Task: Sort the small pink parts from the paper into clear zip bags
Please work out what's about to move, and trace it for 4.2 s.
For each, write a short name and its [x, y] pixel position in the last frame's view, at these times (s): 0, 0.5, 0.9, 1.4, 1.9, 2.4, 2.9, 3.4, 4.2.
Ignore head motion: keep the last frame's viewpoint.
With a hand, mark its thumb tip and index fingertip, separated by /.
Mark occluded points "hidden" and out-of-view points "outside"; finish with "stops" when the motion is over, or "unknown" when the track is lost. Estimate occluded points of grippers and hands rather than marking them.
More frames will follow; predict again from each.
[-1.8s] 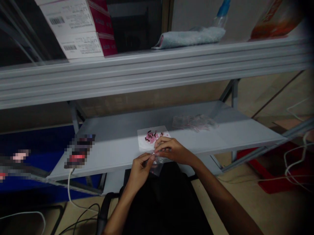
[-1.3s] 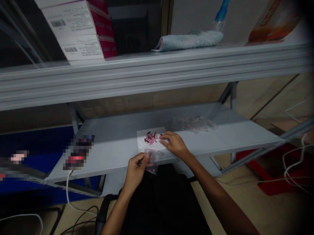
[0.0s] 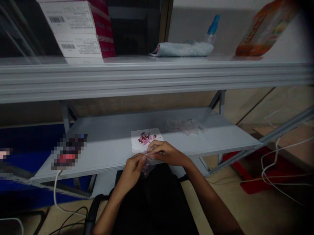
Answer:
clear zip bag: [148, 165] [146, 160] [146, 163] [146, 164] [142, 164] [144, 165] [143, 159] [143, 163] [140, 164]
left hand: [147, 155]/[152, 160] [144, 155]/[148, 158] [146, 156]/[151, 157] [145, 156]/[150, 158] [141, 156]/[147, 159] [142, 157]/[146, 152] [139, 154]/[139, 154] [140, 155]/[140, 156] [137, 156]/[137, 156]
right hand: [152, 153]/[148, 154] [162, 136]/[160, 137] [150, 155]/[149, 156] [157, 137]/[153, 130] [153, 141]/[150, 133] [148, 156]/[140, 151] [147, 153]/[146, 154] [143, 155]/[143, 157] [140, 156]/[140, 157]

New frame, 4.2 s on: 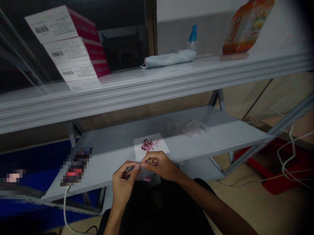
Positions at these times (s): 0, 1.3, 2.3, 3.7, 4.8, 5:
clear zip bag: [144, 174] [141, 174] [138, 175] [133, 171] [116, 161] [116, 161]
left hand: [140, 166]/[140, 166] [137, 166]/[136, 167] [139, 166]/[139, 168] [126, 163]/[127, 164] [136, 167]/[138, 163] [138, 164]/[139, 159]
right hand: [142, 166]/[143, 167] [140, 167]/[142, 168] [142, 166]/[142, 169] [151, 154]/[147, 155] [155, 148]/[153, 150] [155, 147]/[153, 145]

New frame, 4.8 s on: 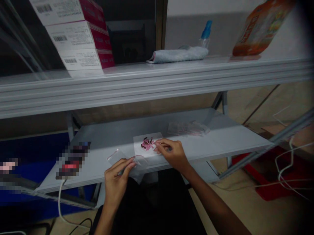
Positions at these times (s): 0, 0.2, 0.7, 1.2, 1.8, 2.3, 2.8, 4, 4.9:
clear zip bag: [139, 168] [139, 167] [140, 170] [141, 168] [142, 169] [144, 169] [141, 169] [138, 160] [142, 162]
left hand: [136, 164]/[138, 161] [137, 162]/[138, 157] [141, 162]/[140, 158] [141, 162]/[140, 157] [141, 162]/[140, 157] [144, 163]/[142, 158] [141, 161]/[139, 157] [139, 154]/[138, 150] [142, 156]/[141, 152]
right hand: [155, 147]/[153, 148] [155, 146]/[153, 144] [149, 151]/[148, 152] [156, 142]/[153, 141] [161, 141]/[159, 142] [148, 158]/[147, 158] [163, 140]/[158, 139] [159, 139]/[157, 139] [145, 152]/[143, 153]

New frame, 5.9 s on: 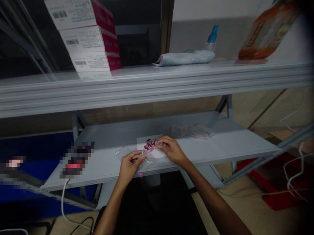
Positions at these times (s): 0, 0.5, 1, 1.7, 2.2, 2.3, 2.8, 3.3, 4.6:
clear zip bag: [145, 163] [146, 163] [144, 163] [144, 164] [149, 170] [150, 169] [151, 169] [151, 168] [151, 167]
left hand: [146, 157]/[145, 153] [146, 158]/[146, 154] [144, 156]/[144, 153] [144, 157]/[144, 153] [145, 160]/[146, 161] [145, 160]/[146, 161] [146, 161]/[147, 162] [146, 160]/[145, 160] [143, 158]/[143, 159]
right hand: [158, 147]/[156, 148] [154, 139]/[151, 140] [151, 140]/[150, 139] [147, 158]/[146, 153] [149, 161]/[149, 164] [148, 161]/[148, 163] [149, 160]/[149, 164] [148, 159]/[148, 160] [148, 157]/[148, 158]

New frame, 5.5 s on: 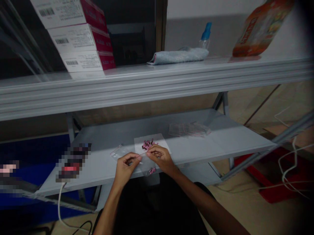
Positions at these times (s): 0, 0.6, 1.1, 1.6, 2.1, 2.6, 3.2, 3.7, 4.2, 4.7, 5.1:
clear zip bag: [148, 165] [145, 167] [145, 166] [143, 168] [145, 169] [143, 170] [126, 161] [120, 155] stops
clear zip bag: hidden hidden hidden hidden hidden hidden hidden [179, 130] [145, 160] [140, 170] [141, 171]
left hand: [141, 158]/[141, 159] [141, 158]/[141, 158] [141, 158]/[141, 159] [142, 160]/[142, 160] [141, 160]/[140, 160] [141, 159]/[141, 160] [121, 151]/[122, 152] [132, 160]/[129, 148] [144, 164]/[142, 152] [142, 159]/[140, 149] [145, 162]/[143, 150]
right hand: [147, 154]/[148, 156] [145, 156]/[145, 159] [145, 156]/[145, 158] [144, 159]/[144, 160] [145, 158]/[145, 160] [144, 159]/[143, 162] [151, 152]/[149, 156] [177, 137]/[171, 133] [151, 157]/[147, 157] [161, 143]/[156, 143] [156, 145]/[155, 145]

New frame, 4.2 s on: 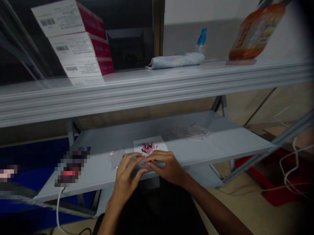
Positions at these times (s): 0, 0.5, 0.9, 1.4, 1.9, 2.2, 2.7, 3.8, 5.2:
clear zip bag: [144, 164] [139, 174] [141, 175] [140, 174] [141, 173] [141, 174] [139, 168] [138, 167] [140, 169]
left hand: [143, 168]/[141, 156] [141, 163]/[139, 152] [144, 166]/[142, 154] [143, 165]/[142, 154] [144, 164]/[141, 153] [145, 165]/[142, 154] [141, 160]/[139, 151] [139, 158]/[137, 150] [141, 160]/[139, 153]
right hand: [150, 162]/[146, 161] [160, 146]/[156, 147] [156, 148]/[155, 149] [154, 148]/[150, 148] [155, 148]/[154, 149] [145, 163]/[143, 163] [160, 147]/[151, 139] [157, 148]/[153, 141] [156, 150]/[152, 145]

